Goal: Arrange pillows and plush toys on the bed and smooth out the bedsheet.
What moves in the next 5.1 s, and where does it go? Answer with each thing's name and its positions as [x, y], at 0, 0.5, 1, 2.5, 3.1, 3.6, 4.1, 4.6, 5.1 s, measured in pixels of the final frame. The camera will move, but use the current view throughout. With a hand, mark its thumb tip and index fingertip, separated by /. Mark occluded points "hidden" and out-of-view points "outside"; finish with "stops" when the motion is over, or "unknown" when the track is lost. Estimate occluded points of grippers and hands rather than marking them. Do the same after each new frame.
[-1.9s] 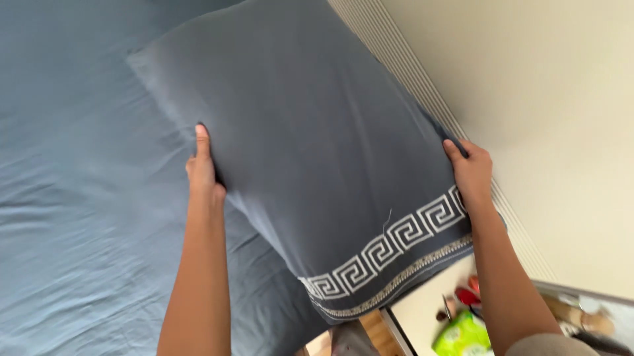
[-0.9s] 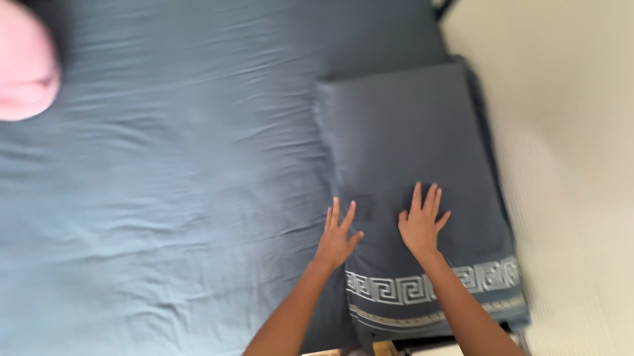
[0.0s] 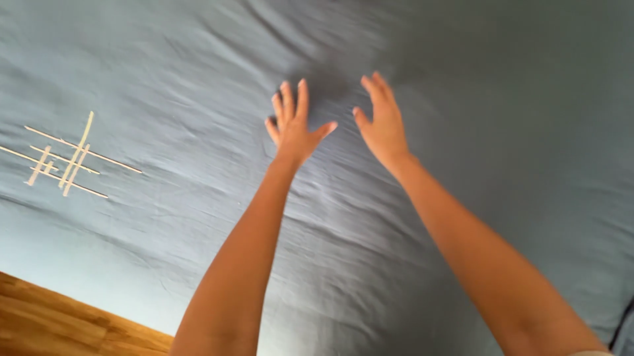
left hand: [336, 127]/[301, 82] [303, 125]/[310, 87] [297, 104]/[310, 70] unknown
right hand: [356, 109]/[365, 77] [311, 16]/outside [348, 3]/outside unknown

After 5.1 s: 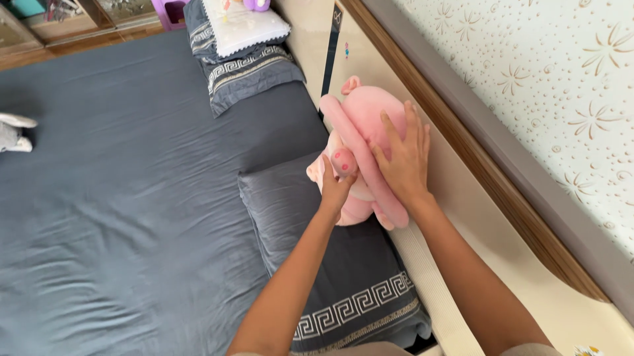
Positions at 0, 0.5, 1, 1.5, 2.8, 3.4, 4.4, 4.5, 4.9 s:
pink pig plush with hat: [364, 158] [343, 188] [287, 271] hidden hidden hidden hidden hidden hidden
left hand: [357, 173]/[324, 156] [316, 208]/[304, 191] outside outside outside outside outside outside outside
right hand: [371, 145]/[385, 111] [335, 218]/[323, 200] outside outside outside outside outside outside outside

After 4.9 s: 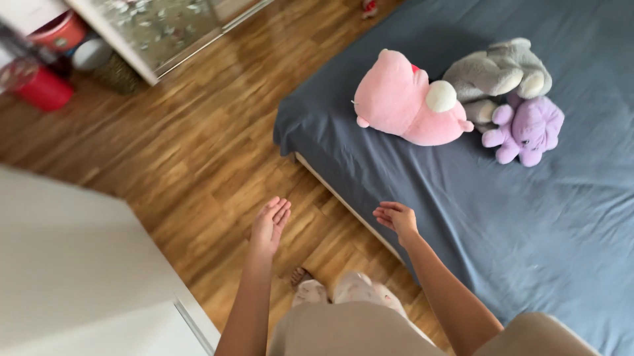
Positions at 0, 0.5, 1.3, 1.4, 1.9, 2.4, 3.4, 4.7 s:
pink hamster plush with red guitar: [406, 101] [406, 101] [406, 101] [406, 101] [406, 101] [406, 101] [406, 101] [385, 131]
blue-gray bedsheet: [545, 193] [545, 193] [545, 193] [545, 193] [344, 152] [345, 151] [580, 119] [580, 119]
left hand: [274, 204]/[278, 197] [281, 137]/[284, 134] [287, 155]/[292, 158] [290, 155]/[291, 157] [289, 142]/[291, 150] [286, 131]/[290, 142] [258, 146]/[260, 148] [367, 109]/[366, 116]
right hand: [387, 209]/[380, 203] [336, 186]/[335, 182] [318, 181]/[320, 181] [319, 183]/[316, 180] [307, 190]/[305, 186] [305, 173]/[304, 167] [274, 204]/[271, 203] [372, 119]/[406, 138]

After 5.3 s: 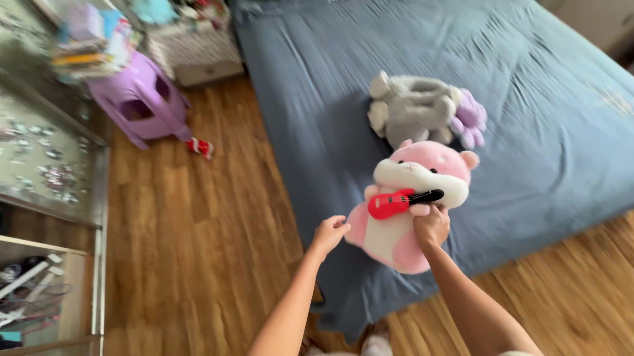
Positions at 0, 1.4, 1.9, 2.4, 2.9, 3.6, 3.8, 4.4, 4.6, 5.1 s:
pink hamster plush with red guitar: [411, 203] [265, 46] outside outside outside outside outside outside stops
left hand: [349, 224]/[344, 216] [245, 60]/[250, 65] [257, 14]/[256, 13] outside [272, 12]/[272, 10] [276, 16]/[278, 23] [277, 17]/[279, 23] [282, 7]/[282, 24] [296, 16]/[296, 35] [331, 53]/[331, 65]
right hand: [420, 210]/[425, 202] [266, 25]/[265, 18] outside outside outside outside outside outside [311, 17]/[324, 13] [382, 89]/[396, 86]

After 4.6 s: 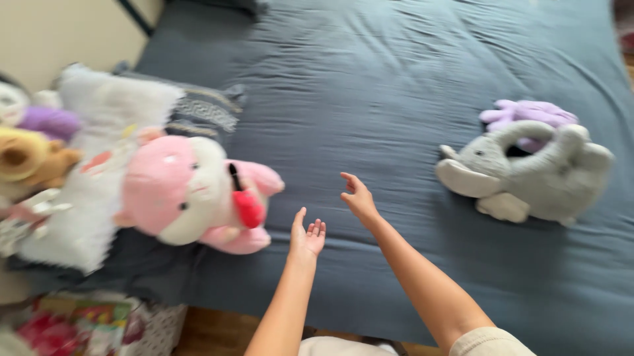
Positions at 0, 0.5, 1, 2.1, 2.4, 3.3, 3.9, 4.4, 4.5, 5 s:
gray elephant plush: [530, 173] [503, 167] [501, 180] [315, 99] [211, 66] outside [154, 34] [153, 46] [151, 40] [152, 37]
left hand: [303, 209]/[304, 218] [405, 201]/[402, 205] [379, 210]/[380, 213] [248, 153]/[235, 135] [111, 93]/[122, 85] outside [67, 5]/[82, 9] [77, 28]/[87, 35] [75, 25]/[85, 32] [76, 23]/[79, 28]
right hand: [345, 197]/[342, 173] [482, 173]/[487, 156] [493, 174]/[492, 166] [314, 146]/[323, 88] [206, 105]/[181, 50] [108, 25]/outside [153, 57]/[151, 27] [154, 76]/[149, 47] [149, 73]/[142, 47] [142, 52]/[136, 42]

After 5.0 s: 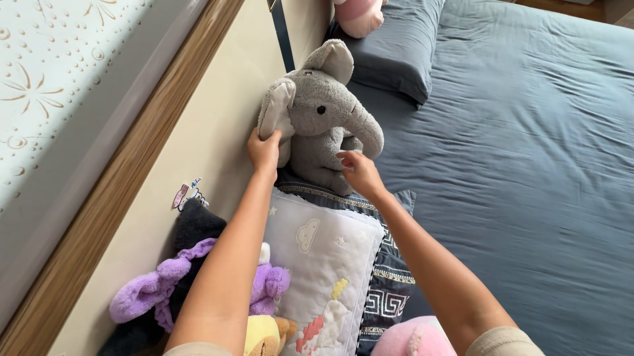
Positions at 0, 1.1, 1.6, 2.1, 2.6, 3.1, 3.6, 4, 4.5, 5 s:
left hand: [278, 131]/[272, 131] [426, 232]/[432, 231] outside outside outside outside outside outside outside outside
right hand: [345, 168]/[338, 154] [431, 257]/[433, 225] outside outside outside outside outside outside outside outside

